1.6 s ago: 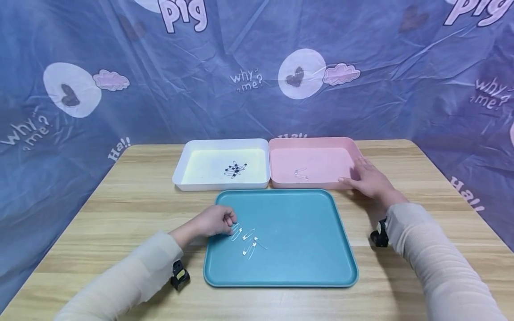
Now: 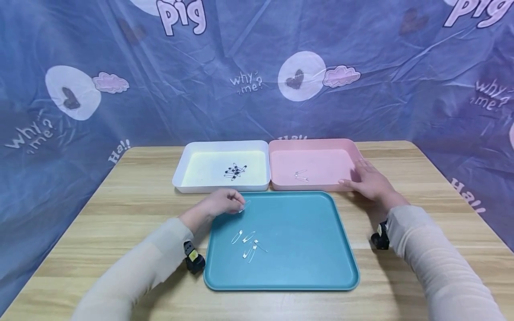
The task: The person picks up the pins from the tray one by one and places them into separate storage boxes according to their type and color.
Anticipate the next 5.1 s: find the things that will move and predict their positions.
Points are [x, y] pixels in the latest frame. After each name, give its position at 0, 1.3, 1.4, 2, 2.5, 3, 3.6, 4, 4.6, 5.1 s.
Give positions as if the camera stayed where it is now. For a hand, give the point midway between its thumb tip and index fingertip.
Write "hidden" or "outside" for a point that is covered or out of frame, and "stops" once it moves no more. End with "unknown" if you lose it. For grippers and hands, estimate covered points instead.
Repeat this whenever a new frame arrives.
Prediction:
silver safety pin: [242, 210] [292, 172] [293, 172] [297, 173] hidden hidden hidden hidden hidden hidden
left hand: [248, 207] [297, 171] [299, 170] [304, 171] [306, 177] [307, 175] [304, 173] [302, 176] [291, 183] [271, 195]

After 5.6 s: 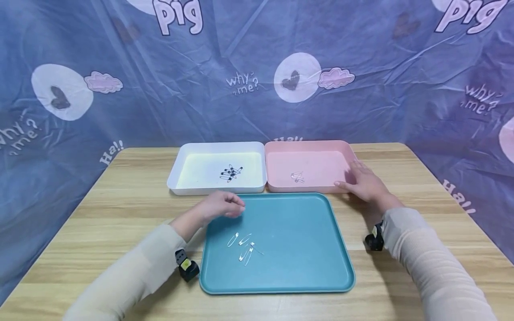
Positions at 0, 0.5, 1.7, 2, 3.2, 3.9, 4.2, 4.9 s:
silver safety pin: [233, 240] [233, 240] [235, 238] [237, 235] [273, 190] [289, 180] [293, 175] [298, 174]
left hand: [249, 210] [240, 225] [234, 242] [235, 238] [275, 196] [292, 181] [297, 175] [303, 174]

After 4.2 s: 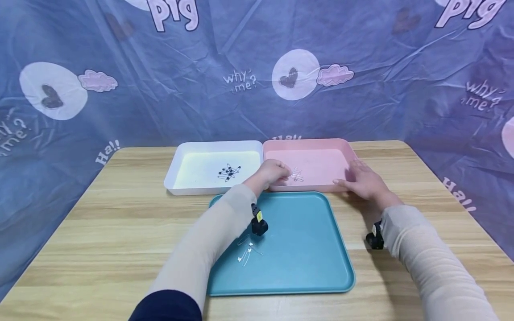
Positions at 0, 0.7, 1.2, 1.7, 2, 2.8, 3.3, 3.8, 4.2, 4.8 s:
left hand: [297, 174] [302, 172] [303, 174] [304, 172] [306, 169] [301, 170] [295, 176] [284, 190] [268, 203] [253, 220]

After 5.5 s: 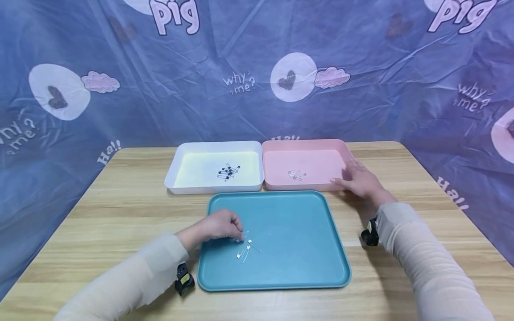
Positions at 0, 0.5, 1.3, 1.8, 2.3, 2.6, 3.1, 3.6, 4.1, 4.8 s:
silver safety pin: [244, 235] [246, 235] [243, 225] [258, 209] [271, 187] [275, 180] [285, 171] [294, 169] stops
left hand: [246, 240] [243, 239] [247, 225] [262, 206] [271, 188] [278, 178] [287, 170] [298, 168] [300, 171] [301, 167]

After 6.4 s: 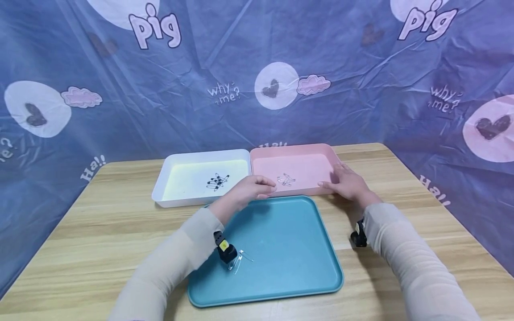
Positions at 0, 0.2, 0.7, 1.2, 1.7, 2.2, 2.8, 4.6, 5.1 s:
silver safety pin: [247, 256] [247, 256] [247, 256] [247, 256] [247, 256] [249, 252] [250, 251] [276, 173] [277, 174]
left hand: [279, 189] [277, 194] [258, 213] [253, 235] [250, 249] [249, 253] [248, 250] [279, 170] [279, 169]

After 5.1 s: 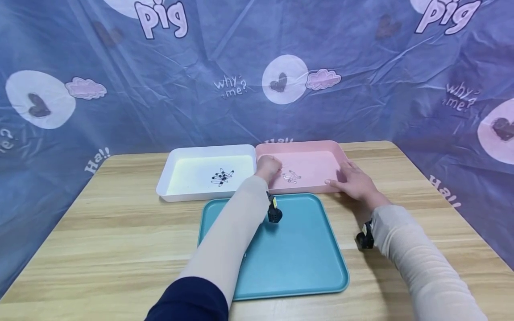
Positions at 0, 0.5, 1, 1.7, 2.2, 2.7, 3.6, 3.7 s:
left hand: [284, 166] [281, 168] [283, 171] [291, 167] [284, 174] [273, 189] [249, 224] [249, 228]

